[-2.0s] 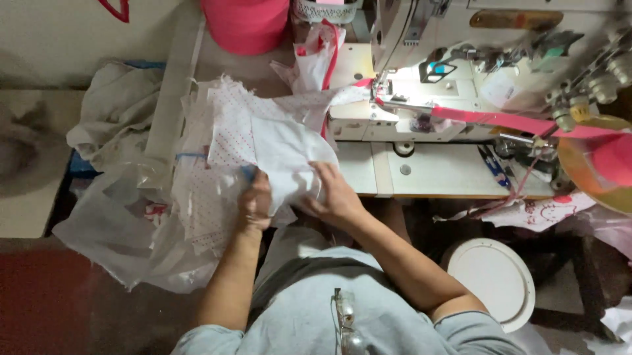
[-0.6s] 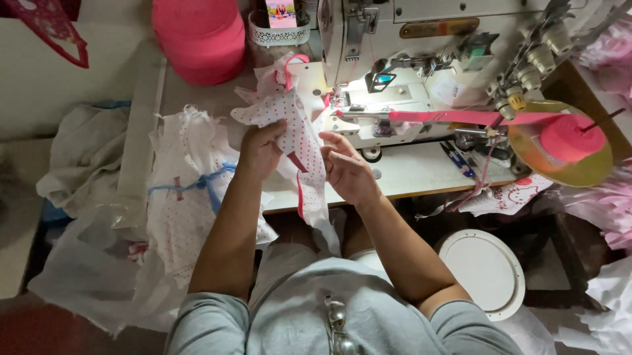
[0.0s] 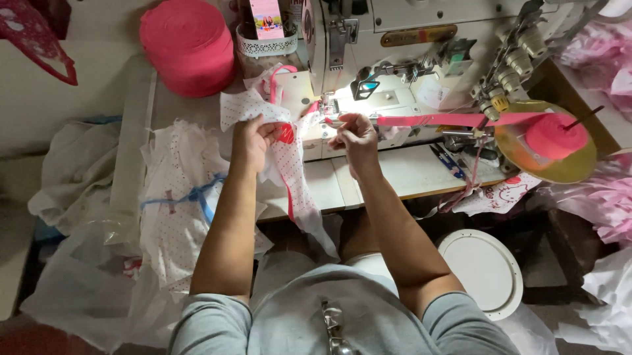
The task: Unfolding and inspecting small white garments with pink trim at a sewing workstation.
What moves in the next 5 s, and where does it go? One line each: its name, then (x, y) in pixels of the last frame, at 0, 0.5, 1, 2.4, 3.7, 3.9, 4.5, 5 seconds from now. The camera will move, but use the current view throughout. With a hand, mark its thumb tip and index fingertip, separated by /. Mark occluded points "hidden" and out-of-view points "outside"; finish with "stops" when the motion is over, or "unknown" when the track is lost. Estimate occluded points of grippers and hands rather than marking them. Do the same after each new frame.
white dotted garment with pink trim: (284, 148) (287, 151) (296, 143) (305, 145) (301, 128) (292, 117) (306, 146) (300, 149)
left hand: (265, 112)/(263, 118) (261, 115)/(261, 118) (266, 127)/(230, 108) (317, 141)/(320, 131) (304, 101)/(298, 81) (318, 155)/(314, 140) (285, 181)/(285, 175) (275, 167)/(282, 172)
right hand: (338, 133)/(340, 120) (313, 144)/(310, 147) (334, 125)/(330, 129) (352, 164)/(360, 170) (327, 158)/(330, 167) (326, 154)/(326, 155) (347, 155)/(344, 149) (346, 166)/(345, 151)

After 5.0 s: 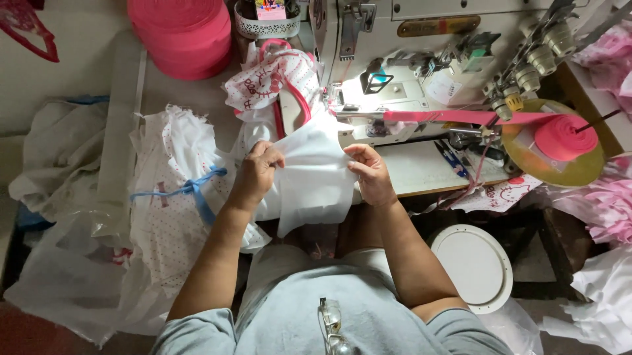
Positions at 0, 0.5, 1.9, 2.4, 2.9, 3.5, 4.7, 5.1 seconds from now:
white dotted garment with pink trim: (306, 153) (296, 143) (283, 91) stops
white dotted garment with pink trim: hidden hidden hidden (152, 166) (94, 127) (235, 203) (269, 164) (277, 166)
left hand: (274, 162)/(281, 168) (273, 124)/(279, 119) (155, 169)/(156, 162) (139, 183)/(131, 180) outside (178, 214)/(183, 189) (217, 128)/(211, 121) (240, 81)/(228, 86)
right hand: (348, 163)/(348, 147) (340, 143)/(334, 128) (260, 215)/(250, 209) (159, 176)/(180, 180) (198, 104)/(200, 116) (307, 231)/(303, 227) (282, 141)/(284, 136) (315, 203)/(302, 186)

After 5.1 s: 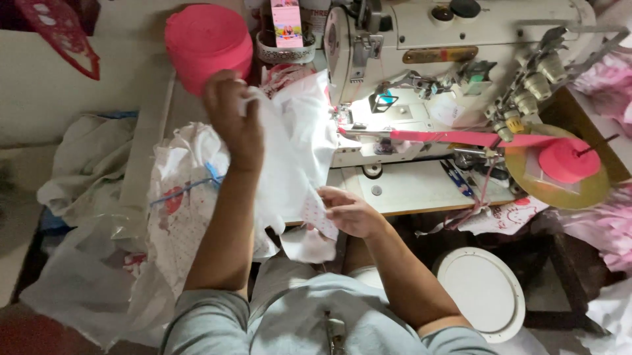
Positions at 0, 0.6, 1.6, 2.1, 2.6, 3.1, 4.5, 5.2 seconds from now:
white dotted garment with pink trim: (286, 173) (306, 174) (325, 171) (327, 187) (328, 186) (332, 184) (325, 147) (321, 174)
left hand: (258, 94)/(247, 99) (286, 130)/(289, 129) (322, 137)/(334, 134) (346, 154)/(353, 142) (339, 159)/(339, 141) (340, 154)/(337, 136) (299, 118)/(289, 100) (310, 207)/(317, 210)
right hand: (321, 211)/(309, 194) (324, 164)/(325, 162) (336, 184)/(334, 182) (328, 163)/(324, 156) (351, 190)/(347, 193) (359, 185)/(356, 190) (350, 173)/(347, 179) (379, 208)/(378, 210)

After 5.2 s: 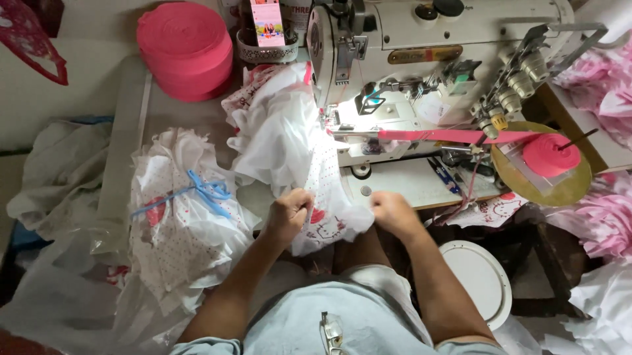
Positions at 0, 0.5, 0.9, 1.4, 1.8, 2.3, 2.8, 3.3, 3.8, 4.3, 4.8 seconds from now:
white dotted garment with pink trim: (311, 177) (305, 171) (310, 178) (308, 180) (308, 175) (301, 130) (284, 110) (287, 101) (304, 187) (237, 188) (265, 170)
left hand: (301, 212)/(308, 214) (305, 215)/(313, 220) (308, 223)/(317, 220) (291, 211)/(305, 205) (288, 181)/(295, 173) (300, 125)/(302, 119) (303, 120)/(305, 107) (284, 102)/(288, 88) (305, 189)/(311, 164) (298, 240)/(304, 245) (307, 170)/(310, 159)
right hand: (370, 210)/(369, 211) (338, 207)/(332, 199) (345, 169)/(342, 166) (343, 189)/(340, 196) (344, 185)/(342, 191) (338, 173)/(334, 165) (334, 155)/(328, 149) (331, 169)/(328, 153) (324, 223)/(315, 217) (266, 170)/(241, 159) (306, 196)/(305, 195)

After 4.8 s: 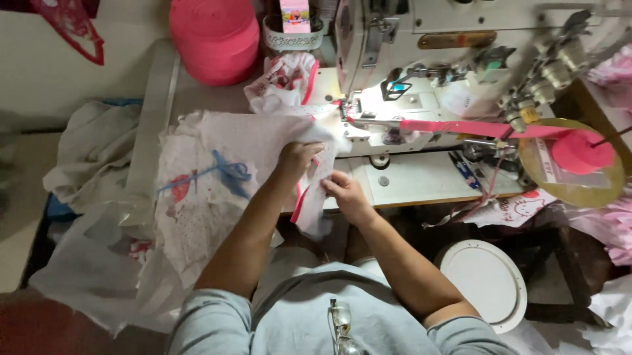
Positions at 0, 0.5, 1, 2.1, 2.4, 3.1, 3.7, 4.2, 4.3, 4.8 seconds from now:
white dotted garment with pink trim: (281, 153) (318, 162) (336, 162) (327, 145) (324, 148) (311, 138) (295, 110) (299, 95) stops
left hand: (322, 155)/(325, 144) (343, 142)/(342, 126) (345, 146)/(337, 133) (307, 169)/(319, 165) (302, 145)/(316, 149) (298, 109)/(309, 108) (259, 109)/(268, 86) (197, 170)/(204, 164) (246, 204)/(251, 187) (153, 136)/(158, 134)
right hand: (320, 180)/(319, 179) (370, 176)/(368, 180) (371, 170)/(369, 173) (354, 158)/(359, 157) (359, 153)/(367, 145) (357, 141)/(352, 131) (337, 161)/(333, 142) (240, 164)/(232, 168) (237, 163)/(234, 164) (250, 166)/(253, 167)

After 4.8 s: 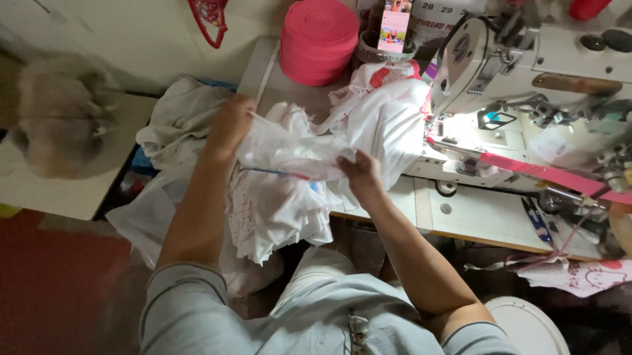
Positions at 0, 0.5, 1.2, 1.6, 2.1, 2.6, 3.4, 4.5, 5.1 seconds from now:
white dotted garment with cartoon print: (296, 153) (375, 187) (392, 205) (401, 194) (407, 190) (404, 161) (402, 168) (397, 175) (402, 129)
left hand: (249, 114)/(253, 113) (322, 73)/(335, 70) (424, 172)/(433, 162) (424, 165)/(424, 149) (430, 155)/(428, 140) (384, 165)/(384, 145) (400, 214)/(403, 215) (368, 199)/(379, 193) (399, 125)/(399, 119)
right hand: (334, 158)/(336, 160) (398, 196)/(359, 207) (418, 232)/(411, 229) (436, 216)/(432, 222) (435, 218)/(431, 221) (426, 213)/(422, 218) (423, 172)/(420, 169) (429, 200)/(423, 204) (429, 187)/(426, 188)

